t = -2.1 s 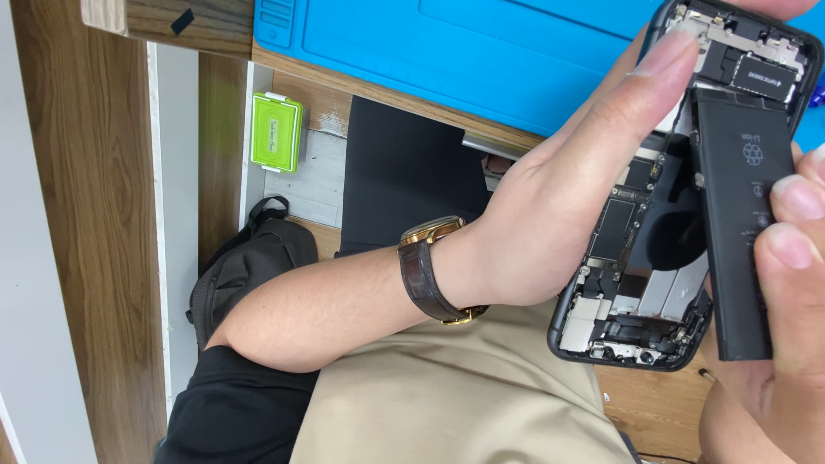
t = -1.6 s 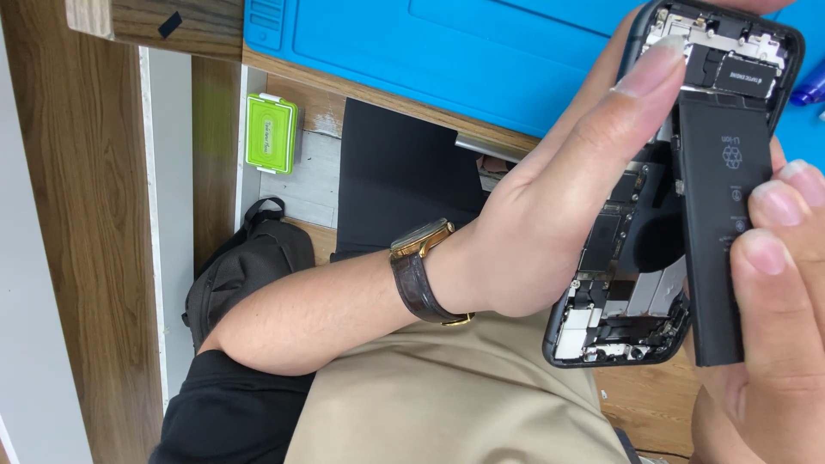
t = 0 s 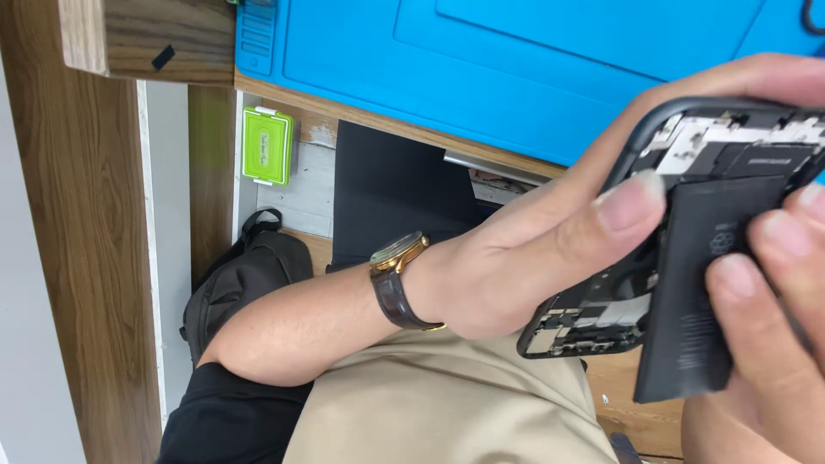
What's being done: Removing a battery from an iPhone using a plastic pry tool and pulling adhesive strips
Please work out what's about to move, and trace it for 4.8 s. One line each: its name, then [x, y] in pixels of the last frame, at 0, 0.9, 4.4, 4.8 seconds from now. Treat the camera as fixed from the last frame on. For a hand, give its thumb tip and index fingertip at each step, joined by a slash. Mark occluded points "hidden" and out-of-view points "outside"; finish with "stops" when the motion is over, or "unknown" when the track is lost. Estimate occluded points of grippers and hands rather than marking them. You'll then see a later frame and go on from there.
opened black iPhone chassis: [641, 258] [596, 298] [653, 309] [677, 331]
black iPhone battery: [703, 286] [646, 345] hidden hidden
left hand: [618, 145]/[709, 93] [576, 242]/[704, 189] [642, 231]/[745, 194] [685, 273]/[762, 228]
right hand: [717, 287]/[733, 281] [688, 328]/[654, 335] unknown

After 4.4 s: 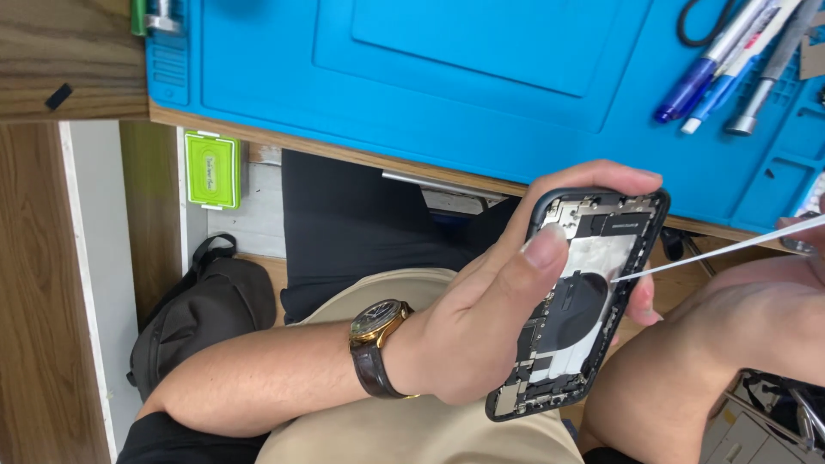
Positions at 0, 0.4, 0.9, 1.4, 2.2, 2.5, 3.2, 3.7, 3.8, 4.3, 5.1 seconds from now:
opened black iPhone chassis: [580, 303] [605, 320] [413, 123] [408, 45] [322, 120] stops
black iPhone battery: hidden hidden outside [766, 222] [545, 292] [492, 317] [493, 361] [499, 360] [496, 355] [502, 355] [498, 368]
white stretchy adhesive strip: hidden outside [802, 192] [641, 213] [496, 283] [478, 268] [503, 320] [525, 317] [525, 312] [595, 296] [605, 312]
left hand: [554, 233]/[646, 191] [598, 268]/[664, 220] [359, 75]/outside [423, 167]/outside [490, 328]/[480, 277] [484, 303]/[439, 332] [492, 347]/[450, 356] [499, 344]/[458, 354] [498, 340]/[455, 351] [503, 340]/[458, 347] [504, 349]/[456, 349]

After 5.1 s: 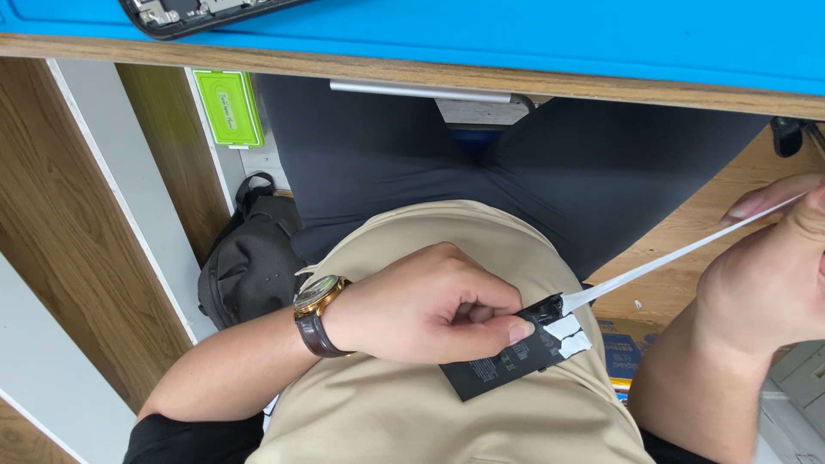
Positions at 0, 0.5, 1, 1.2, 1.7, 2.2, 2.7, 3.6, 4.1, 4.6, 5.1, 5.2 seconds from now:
black iPhone battery: [513, 352] [504, 361] [504, 362] [504, 363] [504, 362] [505, 364] [506, 371] [504, 377] [503, 380] [510, 381] [551, 325] [546, 318]
white stretchy adhesive strip: [683, 253] [687, 265] [690, 266] [690, 265] [690, 262] [691, 246] [686, 239] [645, 226] [642, 225] [712, 120] [666, 326] [648, 331]
left hand: [523, 326]/[459, 326] [520, 338]/[460, 335] [520, 341]/[459, 335] [520, 342]/[458, 335] [519, 342]/[460, 338] [521, 343]/[463, 340] [523, 351]/[463, 333] [521, 359]/[465, 339] [519, 368]/[465, 345] [532, 360]/[466, 339] [527, 330]/[474, 325] [523, 324]/[470, 320]
right hand: outside/[748, 222] outside/[753, 237] [821, 204]/[765, 233] [814, 201]/[766, 229] [807, 201]/[769, 218] [807, 175]/[761, 208] outside/[752, 177] [765, 88]/[758, 106] [755, 92]/[752, 114] [748, 121]/[757, 119] [630, 331]/[585, 281] [588, 325]/[561, 285]

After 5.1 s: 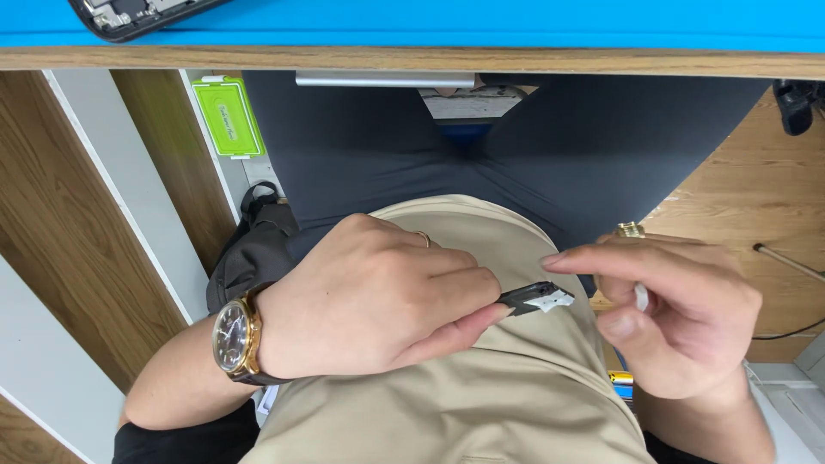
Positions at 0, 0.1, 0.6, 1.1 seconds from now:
black iPhone battery: [522, 300] [518, 295] [503, 309] [512, 258]
white stretchy adhesive strip: [641, 296] [622, 303] [631, 273] [639, 246]
left hand: [497, 306]/[447, 306] [495, 302]/[445, 301] [500, 343]/[503, 275] [504, 263]/[496, 244]
right hand: [603, 304]/[562, 258] [562, 300]/[537, 263] [559, 321]/[552, 294] [652, 252]/[597, 213]

